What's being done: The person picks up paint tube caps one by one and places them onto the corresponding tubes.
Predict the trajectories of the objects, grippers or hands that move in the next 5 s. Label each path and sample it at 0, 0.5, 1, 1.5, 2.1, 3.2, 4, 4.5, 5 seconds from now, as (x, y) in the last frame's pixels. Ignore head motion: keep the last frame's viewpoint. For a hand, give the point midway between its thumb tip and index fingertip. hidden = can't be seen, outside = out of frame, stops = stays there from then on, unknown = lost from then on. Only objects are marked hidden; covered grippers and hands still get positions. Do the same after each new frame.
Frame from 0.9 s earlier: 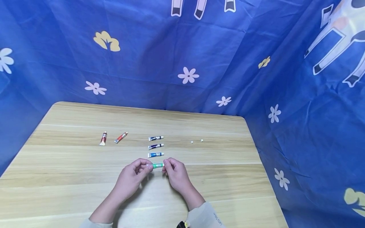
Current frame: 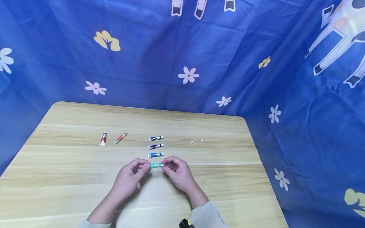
left hand: (141, 166) (142, 168) (143, 170) (145, 172) (145, 168) (144, 169) (128, 173) (112, 181) (100, 180)
right hand: (151, 167) (153, 166) (154, 167) (155, 167) (159, 166) (174, 160) (183, 155) (192, 149) (195, 144)

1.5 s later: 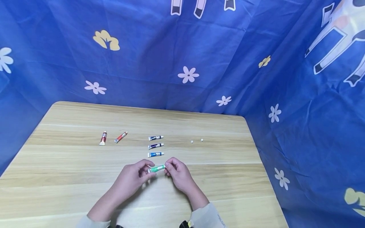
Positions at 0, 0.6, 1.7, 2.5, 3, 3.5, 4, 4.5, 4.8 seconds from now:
left hand: (144, 172) (144, 168) (144, 169) (128, 173) (112, 181) (100, 179) (95, 178) (93, 174) (89, 166)
right hand: (155, 167) (159, 165) (174, 159) (183, 155) (192, 149) (194, 144) (195, 139) stops

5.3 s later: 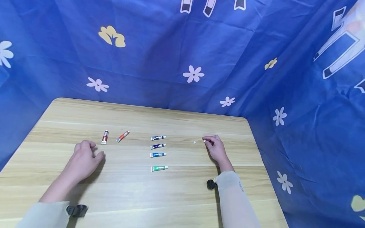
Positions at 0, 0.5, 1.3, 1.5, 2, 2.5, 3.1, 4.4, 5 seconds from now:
dark red paint tube: (105, 137) (105, 137) (106, 137) (105, 137) (100, 138) (98, 142) (105, 153) (122, 160) (130, 160)
small white cap: (204, 141) (204, 141) (204, 140) (205, 140) (208, 138) (213, 137) (219, 136) (216, 146) (202, 147)
left hand: (87, 149) (90, 139) (92, 140) (90, 140) (89, 140) (87, 143) (93, 156) (107, 162) (115, 162)
right hand: (195, 140) (195, 140) (195, 140) (195, 140) (198, 138) (203, 137) (209, 136) (207, 144) (192, 146)

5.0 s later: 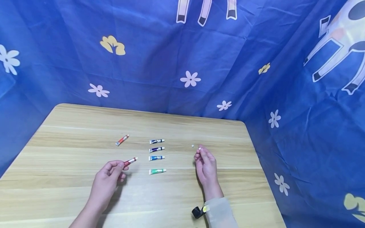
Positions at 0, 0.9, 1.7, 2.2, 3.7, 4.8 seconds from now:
dark red paint tube: (129, 162) (146, 167) (152, 168) (153, 169) (154, 170) (156, 171)
small white cap: (200, 149) (177, 158) (162, 167) (162, 168) (162, 168) (164, 170)
left hand: (115, 164) (130, 167) (137, 169) (138, 170) (139, 171) (141, 172)
right hand: (190, 149) (168, 158) (151, 167) stops

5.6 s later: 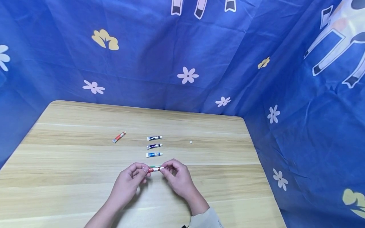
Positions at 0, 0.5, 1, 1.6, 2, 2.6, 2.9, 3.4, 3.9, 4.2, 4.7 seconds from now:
dark red paint tube: (153, 170) (154, 171) (154, 170) (154, 170) (153, 172) (152, 175) (154, 177) (156, 181) stops
small white cap: (161, 168) (162, 170) (163, 169) (163, 169) (162, 170) (161, 174) (162, 175) (164, 179) stops
left hand: (138, 170) (140, 171) (139, 170) (141, 172) (142, 175) (142, 180) (142, 180) (143, 184) (144, 184) (144, 183) (130, 178)
right hand: (150, 170) (152, 171) (150, 171) (152, 169) (152, 172) (151, 175) (152, 176) (158, 172) (165, 167) (168, 166) (176, 158)

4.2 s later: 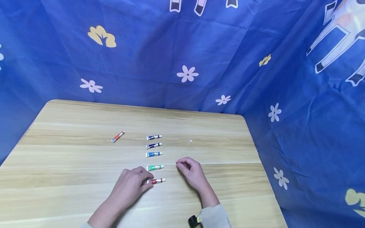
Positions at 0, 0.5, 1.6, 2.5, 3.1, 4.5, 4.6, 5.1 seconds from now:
small white cap: (190, 141) (190, 141) (190, 141) (190, 141) (191, 141) (198, 136) stops
left hand: (143, 183) (129, 178) (112, 178) (110, 173) (109, 173) (102, 145) (103, 143) (107, 136)
right hand: (167, 165) (176, 157) (184, 144) (180, 141) (180, 141) (187, 137) stops

